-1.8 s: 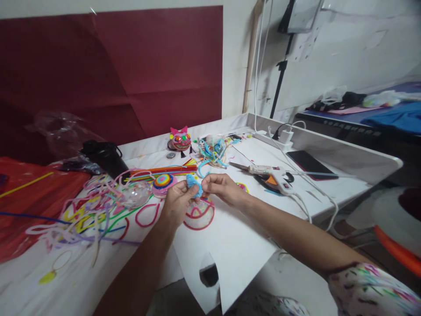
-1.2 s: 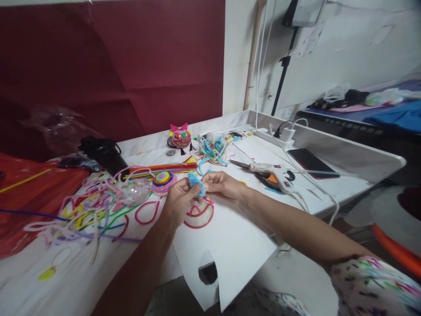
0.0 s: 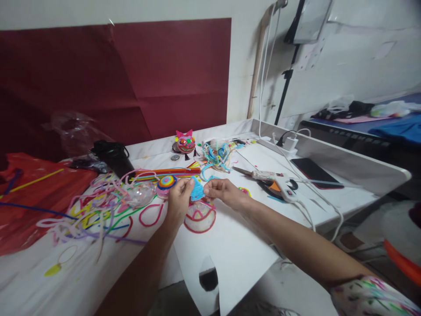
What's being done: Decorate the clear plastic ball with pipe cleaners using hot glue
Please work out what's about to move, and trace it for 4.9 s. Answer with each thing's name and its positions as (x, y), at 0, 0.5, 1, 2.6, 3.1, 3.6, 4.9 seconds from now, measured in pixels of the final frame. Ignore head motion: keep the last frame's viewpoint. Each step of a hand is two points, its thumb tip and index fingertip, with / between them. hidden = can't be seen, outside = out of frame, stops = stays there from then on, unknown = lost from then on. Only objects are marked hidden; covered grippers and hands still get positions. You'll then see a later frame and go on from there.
blue pipe cleaner triangle: (196, 190) (195, 192) (194, 192) hidden (190, 184) (191, 187) (186, 181)
blue pipe cleaner triangle: hidden hidden hidden hidden (220, 156) (200, 184) (206, 183)
right hand: (203, 192)/(204, 195) (198, 194)/(204, 198) (197, 192)/(203, 197) (233, 144)/(233, 140) (220, 159)/(219, 159) (205, 185)/(199, 183) (206, 183)/(209, 172)

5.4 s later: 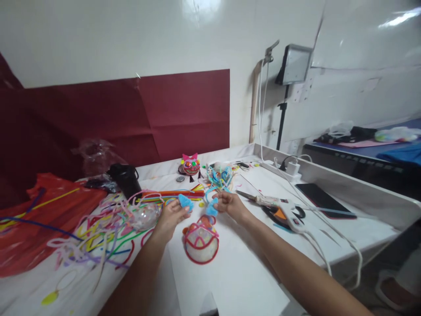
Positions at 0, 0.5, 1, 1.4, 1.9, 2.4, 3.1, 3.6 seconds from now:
left hand: (192, 207)/(187, 202) (187, 209)/(185, 208) (187, 209)/(188, 209) stops
right hand: (212, 205)/(214, 198) (214, 205)/(216, 199) (215, 199)/(211, 192) (184, 165)/(184, 161) (189, 168)/(191, 163) (194, 166)/(196, 162) (199, 166)/(200, 163) (200, 165)/(202, 162)

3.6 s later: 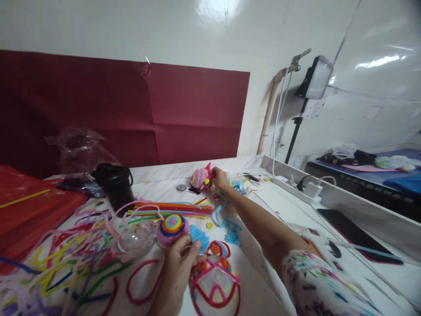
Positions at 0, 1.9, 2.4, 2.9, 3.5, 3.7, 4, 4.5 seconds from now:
pink pipe cleaner lion head ornament: (201, 179) hidden (199, 177) (200, 177) (197, 177) (196, 177) (197, 174) (199, 167)
left hand: (203, 239)/(201, 239) (202, 239)/(199, 241) (202, 238)/(200, 238) (204, 237)/(199, 238) (203, 238)/(199, 239) (203, 237)/(199, 239) (202, 237)/(198, 239) (190, 235)/(189, 224)

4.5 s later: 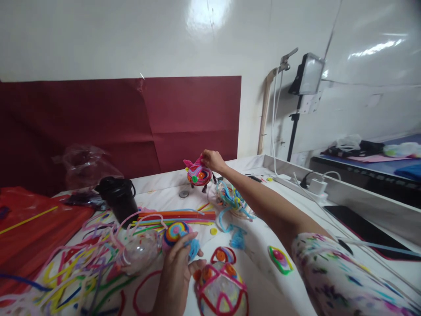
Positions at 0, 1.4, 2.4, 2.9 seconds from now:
blue pipe cleaner triangle: (194, 248) hidden (154, 230) (156, 228)
pink pipe cleaner lion head ornament: (199, 174) (190, 239) stops
left hand: (192, 244)/(191, 232) (186, 245)/(182, 224) (201, 262)/(172, 218) (198, 260)/(170, 220)
right hand: (202, 161)/(200, 159) (201, 216)/(202, 207) (232, 251)/(225, 260) (226, 255)/(217, 242)

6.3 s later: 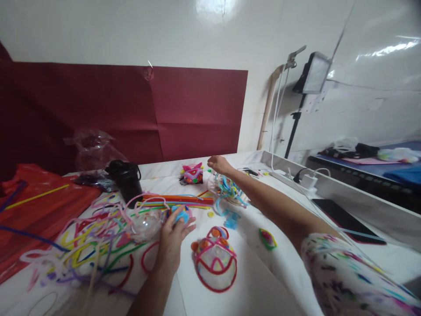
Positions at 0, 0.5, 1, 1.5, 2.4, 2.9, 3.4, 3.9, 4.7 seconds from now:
blue pipe cleaner triangle: (182, 217) (202, 222) (236, 213) (246, 246) (247, 249) (255, 258) (254, 259) (244, 219) (231, 227)
clear plastic half ball with red and pink trim: (216, 263) (216, 263) (216, 263) (217, 260) (215, 247) (220, 254) (223, 256) (226, 256) (222, 257)
left hand: (187, 216)/(183, 206) (211, 230)/(195, 203) (205, 232)/(204, 230) (210, 253)/(200, 249) (204, 243)/(194, 229) (209, 252)/(203, 239) (222, 250)/(223, 234) (227, 244)/(226, 238) (220, 242)/(217, 229)
right hand: (206, 164)/(206, 163) (201, 227)/(208, 227) (238, 214)/(244, 216) (244, 244)/(251, 248) (254, 248)/(251, 250) (262, 259)/(258, 259) (259, 258)/(254, 257) (249, 218)/(247, 220) (237, 229)/(236, 229)

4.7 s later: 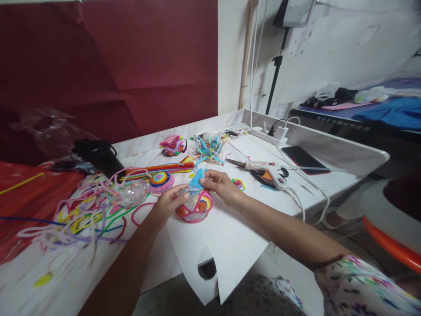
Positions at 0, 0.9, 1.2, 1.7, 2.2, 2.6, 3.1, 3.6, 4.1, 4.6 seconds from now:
blue pipe cleaner triangle: (197, 181) (194, 181) (196, 176) (197, 182) (197, 183) (197, 175) (191, 178) stops
right hand: (199, 181)/(203, 182) (194, 183)/(200, 181) (197, 176)/(202, 177) (197, 182)/(202, 181) (193, 191)/(202, 184) (197, 177)/(205, 182) (186, 181)/(197, 183) (187, 187)/(195, 185) (187, 190)/(199, 187) (186, 196)/(190, 186)

